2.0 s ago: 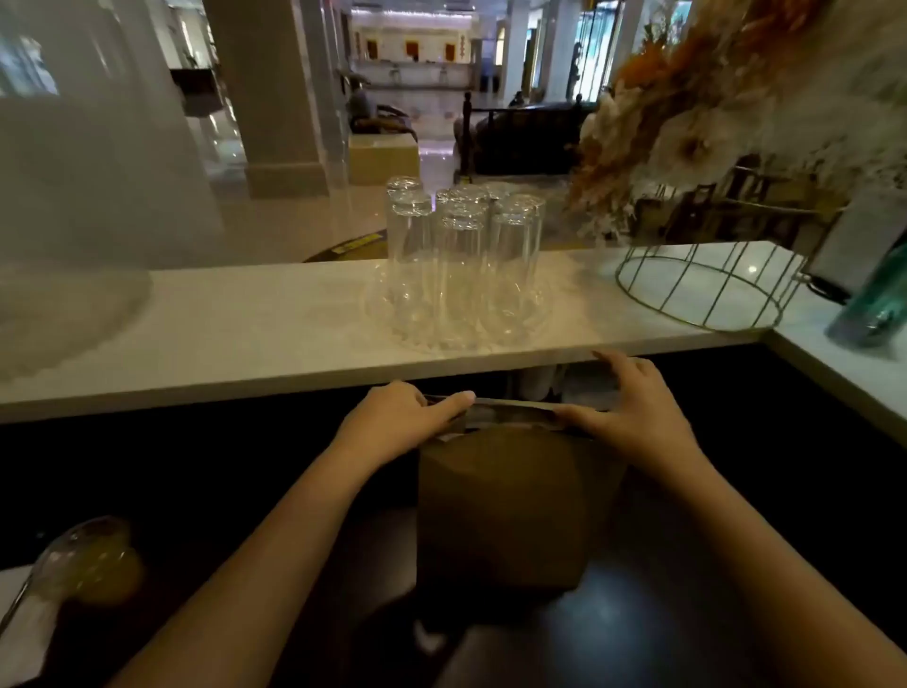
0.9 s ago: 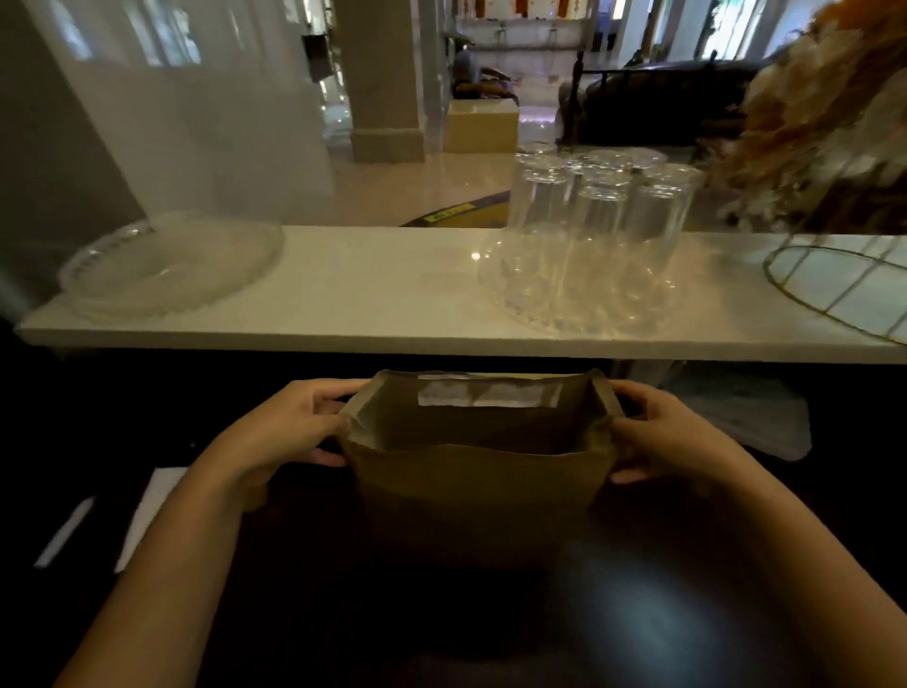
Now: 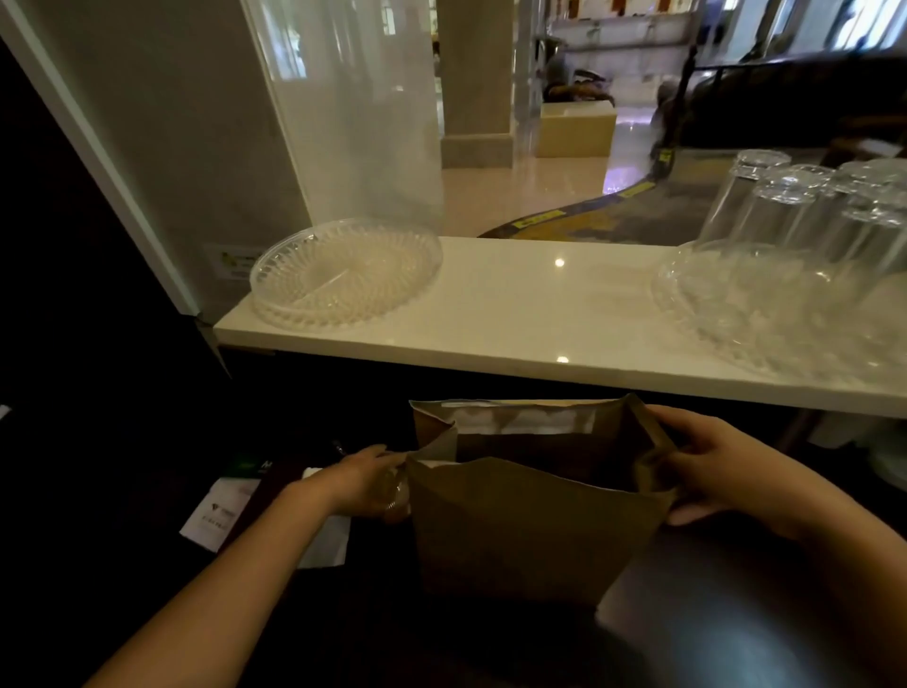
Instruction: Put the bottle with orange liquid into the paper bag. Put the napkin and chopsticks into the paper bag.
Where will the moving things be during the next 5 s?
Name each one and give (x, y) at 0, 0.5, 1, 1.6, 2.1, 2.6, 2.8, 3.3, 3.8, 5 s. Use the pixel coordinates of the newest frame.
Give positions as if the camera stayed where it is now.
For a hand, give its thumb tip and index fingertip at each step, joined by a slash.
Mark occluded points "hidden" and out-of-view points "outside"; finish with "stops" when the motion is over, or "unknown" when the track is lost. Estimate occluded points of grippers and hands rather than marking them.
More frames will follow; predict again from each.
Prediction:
brown paper bag: (527, 504) (531, 501) (541, 513) (552, 534) (544, 540) (528, 531) (527, 522) (507, 516) (508, 512) (516, 530)
plastic cup of orange liquid: (395, 492) (380, 428) (577, 418) (544, 493) hidden hidden hidden hidden hidden hidden
white napkin with dark chopsticks: (326, 536) (326, 536) (326, 536) (326, 536) (326, 536) (326, 536) (326, 536) (326, 536) (324, 513) (621, 431)
left hand: (401, 507)/(408, 457) (382, 445)/(388, 385) (598, 430)/(598, 346) (547, 531)/(557, 467) unknown
right hand: (654, 465)/(618, 434) (655, 461)/(622, 429) (657, 463)/(620, 423) (666, 480)/(620, 433) (659, 495)/(653, 450) (648, 487)/(610, 434) (643, 484)/(620, 437) (622, 480)/(596, 443) (626, 482)/(594, 440) (635, 481)/(603, 445)

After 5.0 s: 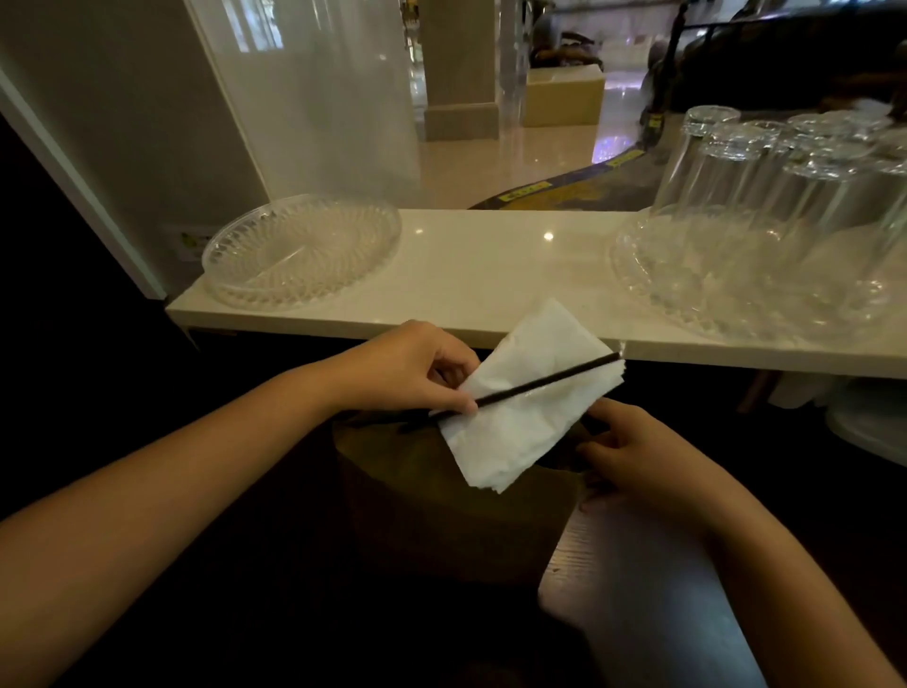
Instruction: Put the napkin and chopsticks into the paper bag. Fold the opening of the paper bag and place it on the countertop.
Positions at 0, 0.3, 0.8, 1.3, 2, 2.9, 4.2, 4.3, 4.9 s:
brown paper bag: (456, 496) (461, 486) (451, 487) (453, 490) (448, 497) (447, 492) (457, 519) (451, 522) (475, 516)
white napkin with dark chopsticks: (527, 393) (544, 294) (495, 452) hidden hidden hidden hidden hidden hidden
left hand: (482, 407)/(490, 398) (482, 346)/(491, 332) (434, 462)/(431, 467) (434, 440)/(457, 418) (374, 483)/(374, 456) (387, 462)/(386, 436) (523, 433)/(528, 429) (518, 438)/(523, 431) (387, 435)/(392, 428)
right hand: (573, 445)/(542, 411) (577, 450)/(541, 400) (560, 442)/(528, 391) (558, 433)/(539, 382) (533, 483)/(520, 470) (504, 460)/(501, 441) (520, 446)/(522, 449) (521, 450)/(521, 451) (552, 440)/(558, 447)

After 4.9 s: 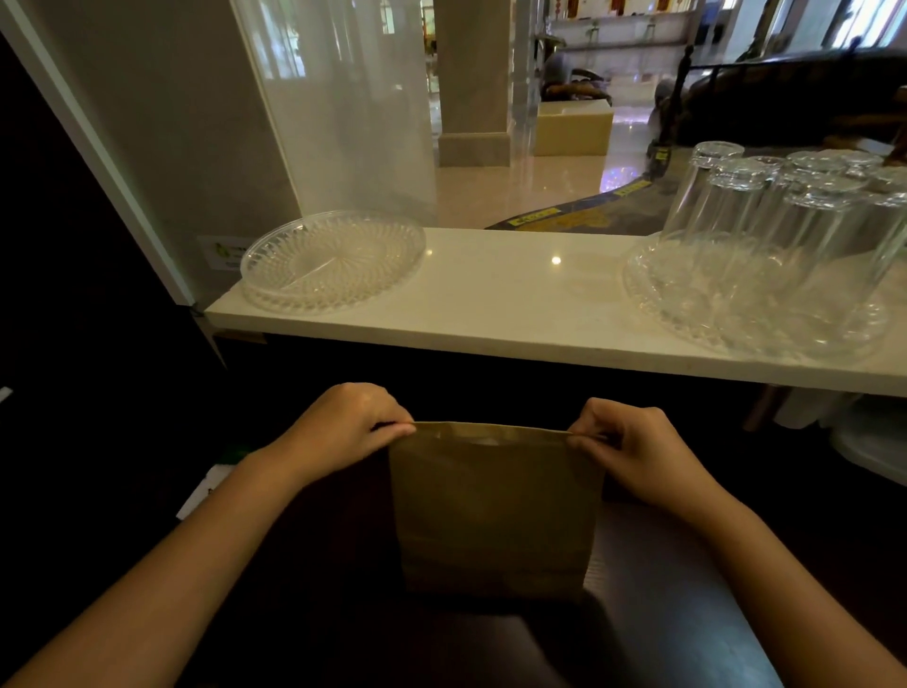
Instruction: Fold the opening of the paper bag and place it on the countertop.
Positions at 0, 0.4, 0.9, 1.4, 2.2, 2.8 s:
brown paper bag: (496, 508) (495, 510) (497, 508) (502, 436) (529, 155) (530, 208)
left hand: (414, 430)/(418, 424) (413, 462)/(410, 413) (415, 514)/(401, 452) (407, 428)/(405, 374) (437, 137)/(424, 91) (458, 188)/(450, 156)
right hand: (569, 440)/(576, 444) (581, 475)/(578, 455) (582, 523)/(578, 481) (596, 438)/(590, 405) (627, 130)/(627, 101) (609, 194)/(608, 174)

